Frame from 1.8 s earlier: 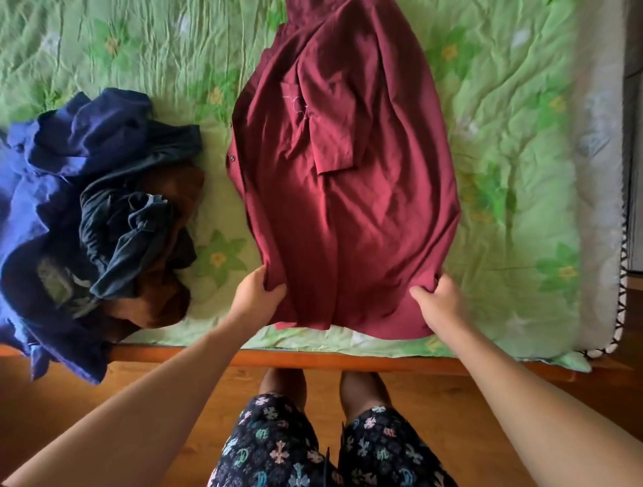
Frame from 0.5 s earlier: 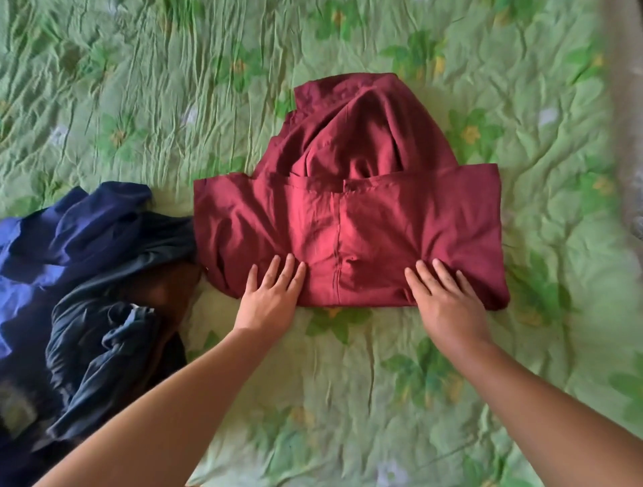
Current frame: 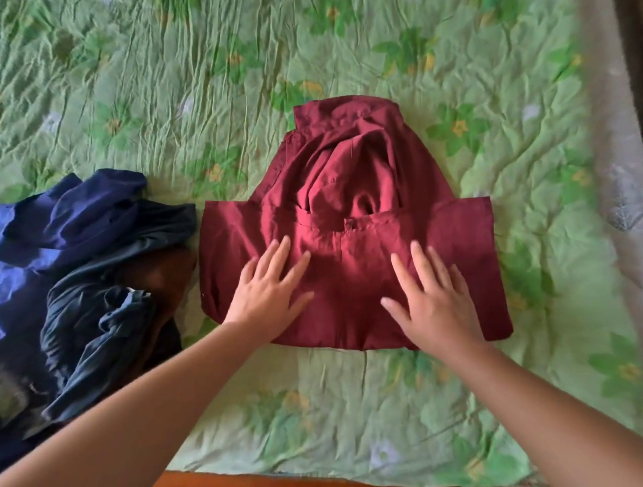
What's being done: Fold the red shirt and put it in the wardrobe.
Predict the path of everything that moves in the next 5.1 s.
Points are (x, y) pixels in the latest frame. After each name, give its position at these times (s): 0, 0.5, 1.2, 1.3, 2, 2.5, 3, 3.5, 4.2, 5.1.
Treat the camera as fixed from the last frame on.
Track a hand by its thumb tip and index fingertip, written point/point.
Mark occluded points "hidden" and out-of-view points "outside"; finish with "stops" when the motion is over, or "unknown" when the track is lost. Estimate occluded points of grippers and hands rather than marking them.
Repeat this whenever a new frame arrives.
red shirt: (352, 236) (348, 239) (348, 205) (349, 207) (348, 213) (354, 215) (408, 205) (413, 210) (404, 210) (343, 203)
left hand: (313, 293)/(306, 250) (310, 250)/(298, 203) (299, 160)/(285, 117) (326, 203)/(320, 161) (299, 227)/(288, 191) (251, 227)/(245, 228) (409, 184)/(393, 170) (374, 240)/(362, 198) (354, 245)/(333, 222) (282, 195)/(266, 182)
right hand: (386, 299)/(397, 258) (388, 254)/(406, 236) (390, 174)/(406, 129) (365, 211)/(372, 170) (333, 216)/(347, 167) (356, 221)/(367, 181) (464, 211)/(468, 199) (429, 233)/(442, 207) (387, 173)/(395, 130) (408, 197)/(444, 167)

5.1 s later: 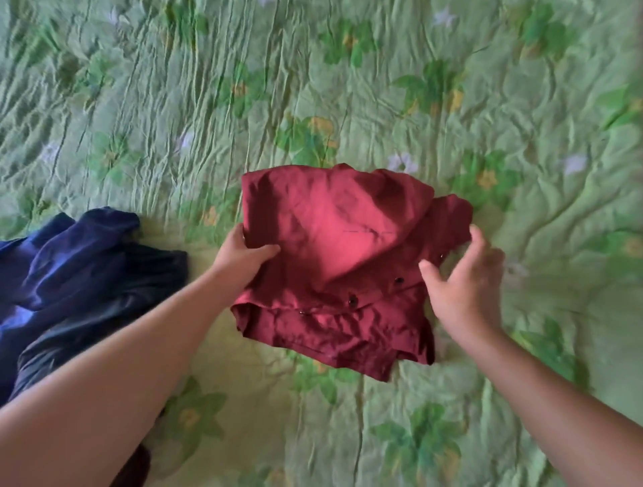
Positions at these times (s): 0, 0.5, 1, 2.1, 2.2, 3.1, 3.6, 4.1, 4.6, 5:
red shirt: (347, 263) (339, 269) (337, 267) (340, 328) (329, 327) (336, 335) (332, 342) (335, 342) (334, 345) (339, 372)
left hand: (280, 248)/(264, 232) (308, 254)/(295, 214) (304, 292)/(299, 250) (258, 327)/(266, 306) (286, 326)/(293, 292) (274, 384)/(287, 382) (287, 367)/(290, 295) (271, 327)/(262, 274) (263, 310)/(258, 296) (255, 322)/(256, 307)
right hand: (421, 262)/(465, 232) (349, 259)/(365, 214) (338, 294)/(353, 247) (360, 355)/(371, 336) (333, 334)/(345, 299) (336, 402)/(324, 412) (338, 363)/(358, 300) (365, 331)/(388, 294) (392, 330)/(412, 317) (427, 385)/(426, 372)

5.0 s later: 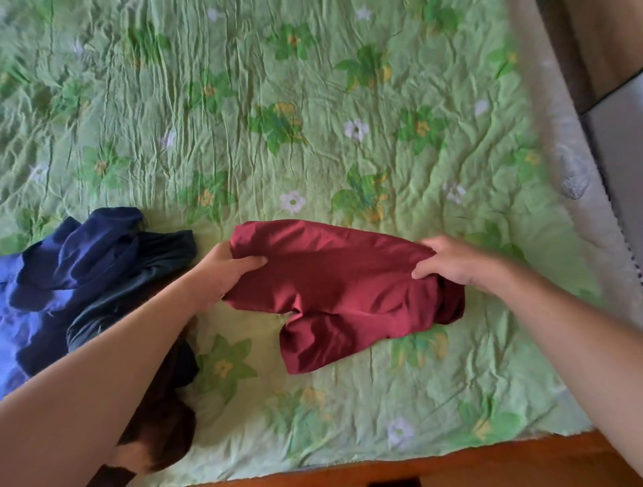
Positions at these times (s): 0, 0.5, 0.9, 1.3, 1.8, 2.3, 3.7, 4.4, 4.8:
red shirt: (342, 283) (478, 285) hidden hidden hidden hidden outside outside outside
left hand: (267, 260)/(265, 251) (304, 225)/(301, 202) unknown
right hand: (409, 274)/(406, 267) outside unknown

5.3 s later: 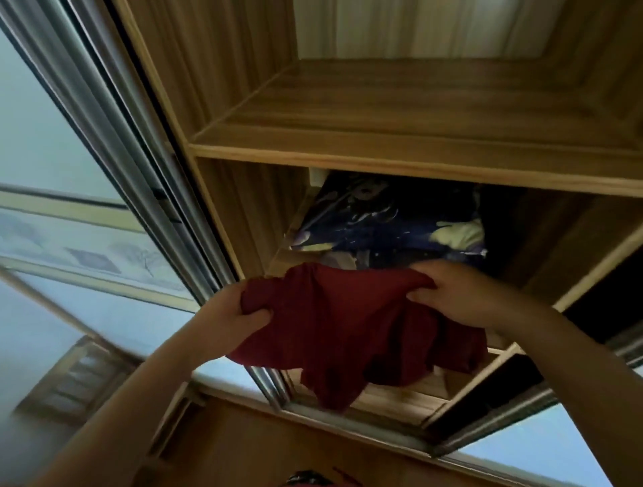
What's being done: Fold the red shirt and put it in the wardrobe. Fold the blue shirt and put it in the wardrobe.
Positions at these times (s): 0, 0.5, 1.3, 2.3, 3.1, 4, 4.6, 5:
red shirt: (354, 323) (378, 270) (411, 146) (422, 132) (445, 95) (452, 78) stops
left hand: (271, 317)/(284, 291) (272, 233)/(287, 206) (312, 86)/(308, 56) (411, 105)/(395, 91) (432, 80)/(420, 68) (386, 110)/(381, 115) (470, 250)/(452, 243) outside
right hand: (403, 294)/(399, 291) (460, 226)/(452, 227) (505, 64)/(506, 68) (431, 102)/(447, 90) (451, 76)/(471, 67) (470, 95)/(473, 103) (572, 267)/(579, 283) outside

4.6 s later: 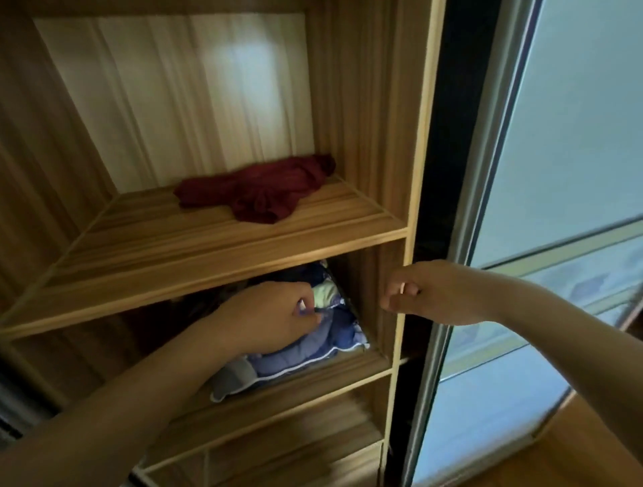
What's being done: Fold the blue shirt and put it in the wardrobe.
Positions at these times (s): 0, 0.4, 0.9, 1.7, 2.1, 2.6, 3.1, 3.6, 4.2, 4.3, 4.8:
left hand: (323, 313)/(310, 313) (487, 361)/(474, 351) outside outside outside outside outside outside unknown
right hand: (380, 299)/(390, 305) (524, 365)/(531, 366) outside outside outside outside outside outside unknown

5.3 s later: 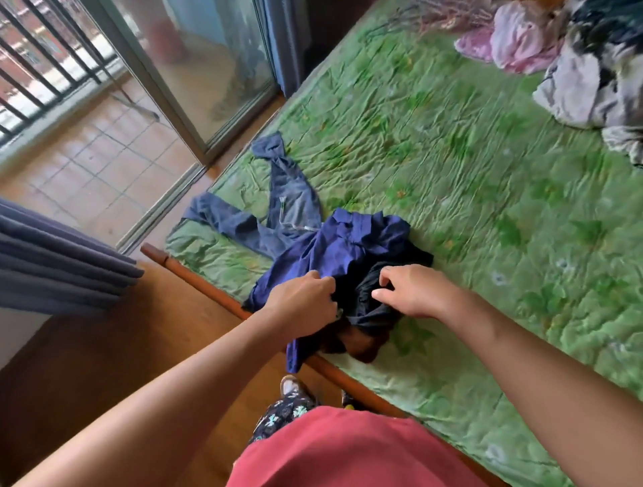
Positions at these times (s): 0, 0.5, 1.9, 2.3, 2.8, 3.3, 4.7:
blue shirt: (330, 251) (338, 255) (371, 144) (418, 137) (485, 173) (627, 330) outside
left hand: (334, 298)/(328, 288) (332, 243)/(337, 234) (326, 10)/(333, 0) (379, 32)/(380, 26) (514, 55)/(509, 54) outside outside
right hand: (371, 290)/(385, 286) (365, 249)/(376, 243) (509, 66)/(512, 57) (571, 54)/(560, 81) outside outside unknown

